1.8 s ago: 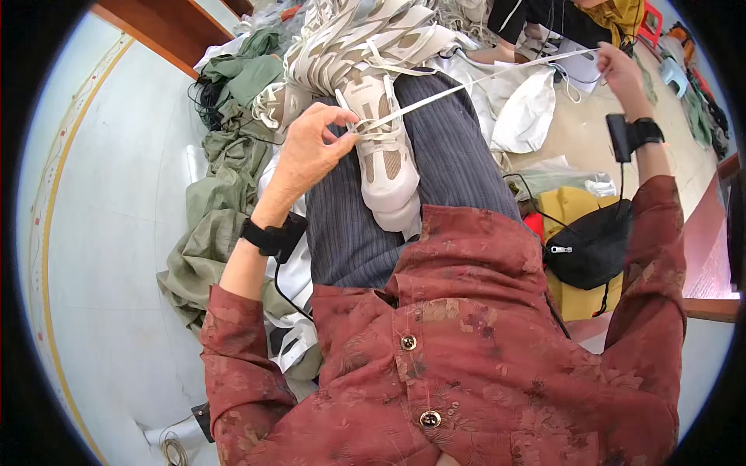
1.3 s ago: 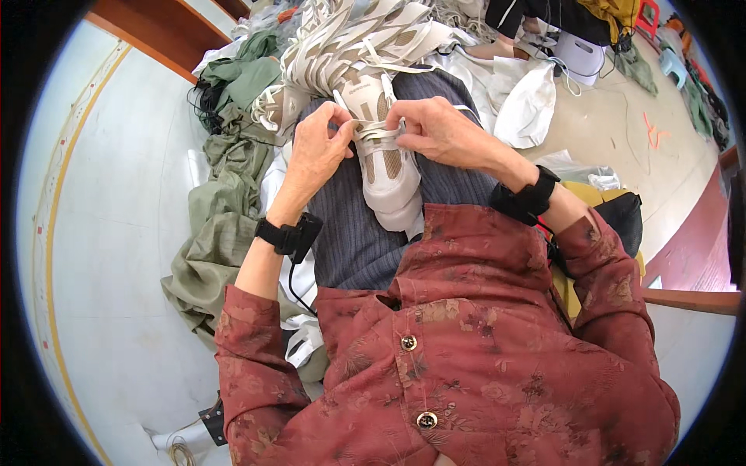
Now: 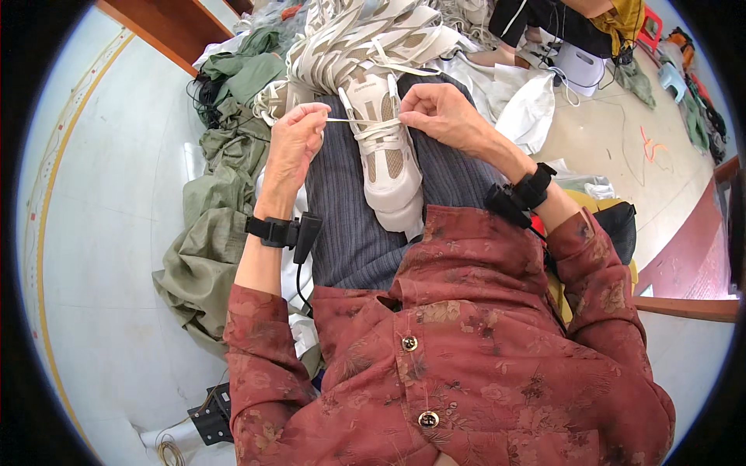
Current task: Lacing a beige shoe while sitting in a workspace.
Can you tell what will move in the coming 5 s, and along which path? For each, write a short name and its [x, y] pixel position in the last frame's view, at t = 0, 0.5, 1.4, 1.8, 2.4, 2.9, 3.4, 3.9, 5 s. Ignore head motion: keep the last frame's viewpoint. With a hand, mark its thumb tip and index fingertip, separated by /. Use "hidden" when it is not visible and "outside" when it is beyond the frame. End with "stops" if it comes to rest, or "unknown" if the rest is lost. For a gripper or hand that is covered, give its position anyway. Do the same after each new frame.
left hand: [323, 113]/[328, 108] [366, 141]/[365, 134] [365, 140]/[358, 142] [358, 132]/[356, 128] [359, 134]/[355, 129] [361, 136]/[363, 134] [369, 136]/[369, 135] [358, 132]/[353, 127] [357, 134]/[356, 129]
right hand: [403, 118]/[408, 119] [384, 87]/[383, 88] [389, 94]/[387, 96] [389, 122]/[383, 122] [382, 128]/[376, 125] [381, 126]/[381, 122] [382, 127]/[381, 121] [396, 119]/[383, 124] [369, 130]/[372, 131]

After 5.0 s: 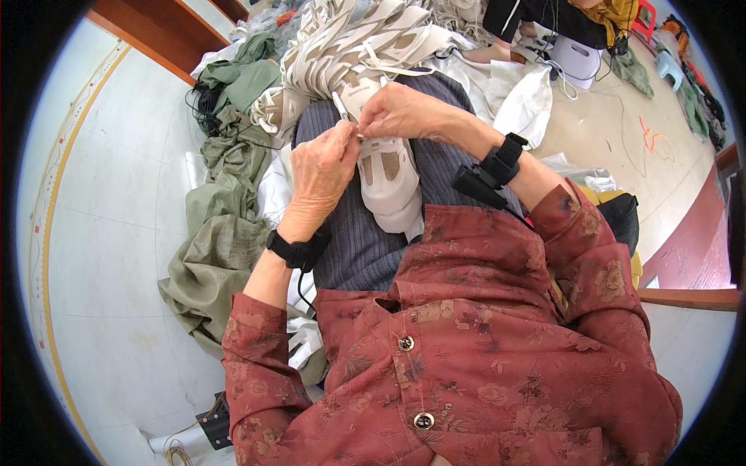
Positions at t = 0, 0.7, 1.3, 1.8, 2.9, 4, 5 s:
left hand: [353, 137]/[352, 133] [356, 138]/[357, 134] [359, 143]/[357, 139] [350, 138]/[346, 138] [318, 134]/[318, 151] [141, 202]/[144, 196] [67, 317]/[66, 309]
right hand: [364, 133]/[368, 133] [372, 138]/[370, 133] [374, 139]/[369, 135] [377, 98]/[374, 99] [405, 78]/[400, 79] [503, 58]/[504, 93] [665, 82]/[658, 73]

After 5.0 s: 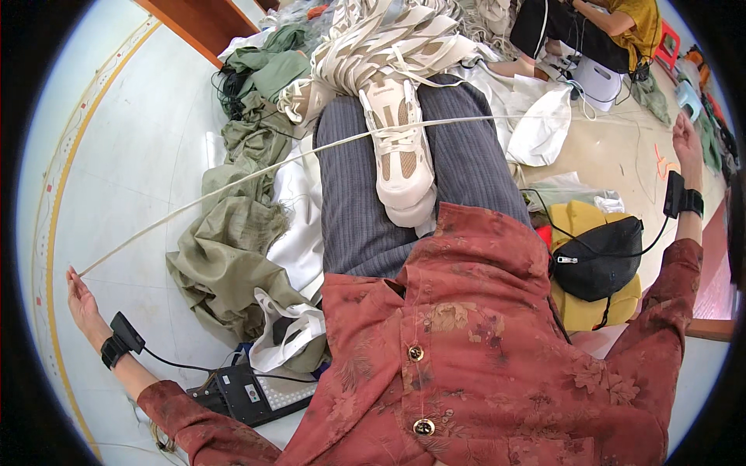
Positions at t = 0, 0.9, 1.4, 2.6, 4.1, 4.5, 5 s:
left hand: [70, 279]/[70, 270] [355, 133]/[364, 139] [360, 136]/[367, 143] [372, 129]/[366, 137] [363, 127]/[374, 117] stops
right hand: [681, 112]/[676, 102] [430, 117]/[432, 121] [430, 124]/[430, 125] [422, 120]/[427, 126] [407, 113]/[403, 103] [413, 116]/[410, 105] [417, 115]/[412, 105]

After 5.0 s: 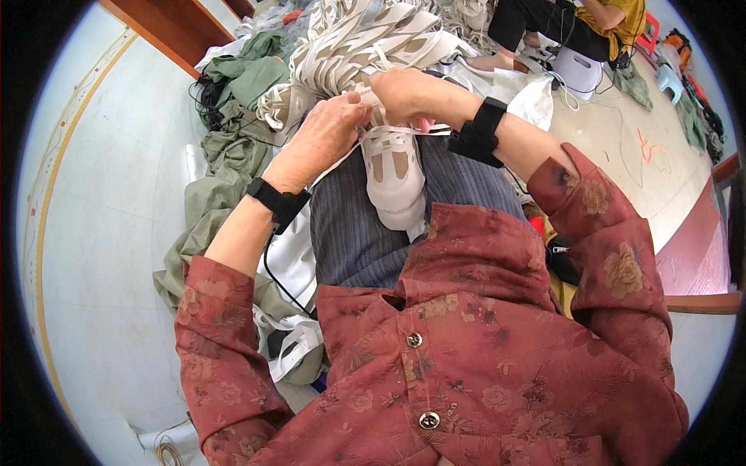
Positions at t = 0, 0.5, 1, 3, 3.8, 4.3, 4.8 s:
right hand: [402, 114]/[396, 104] [404, 119]/[410, 116] [398, 115]/[395, 102] [416, 123]/[410, 125] [295, 115]/[296, 106] outside/[362, 22] outside/[374, 4]

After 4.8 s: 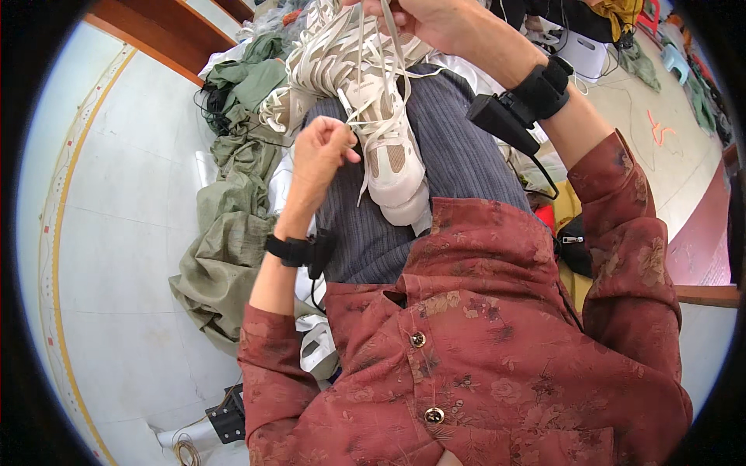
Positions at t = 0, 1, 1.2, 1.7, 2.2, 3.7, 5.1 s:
left hand: [349, 125]/[349, 132] [356, 81]/[362, 68] [388, 93]/[403, 91] [311, 112]/[330, 119] [240, 146]/[251, 137] [213, 182]/[225, 168] [197, 180]/[209, 166]

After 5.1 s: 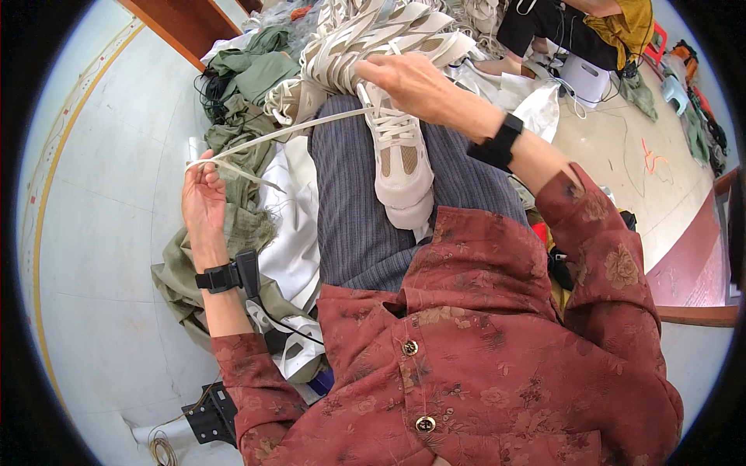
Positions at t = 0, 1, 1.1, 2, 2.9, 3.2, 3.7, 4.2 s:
left hand: [194, 163]/[207, 150] [156, 212]/[160, 199] [151, 222]/[152, 212] [107, 270]/[108, 260] [358, 123]/[362, 133] [357, 121]/[361, 126] [359, 125]/[362, 130] [361, 115]/[358, 121]
right hand: [387, 83]/[371, 72] [486, 110]/[492, 113] [509, 123]/[514, 124] [630, 111]/[624, 105] [620, 147]/[618, 146] [527, 111]/[523, 114] [458, 105]/[453, 104] [426, 113]/[422, 110]

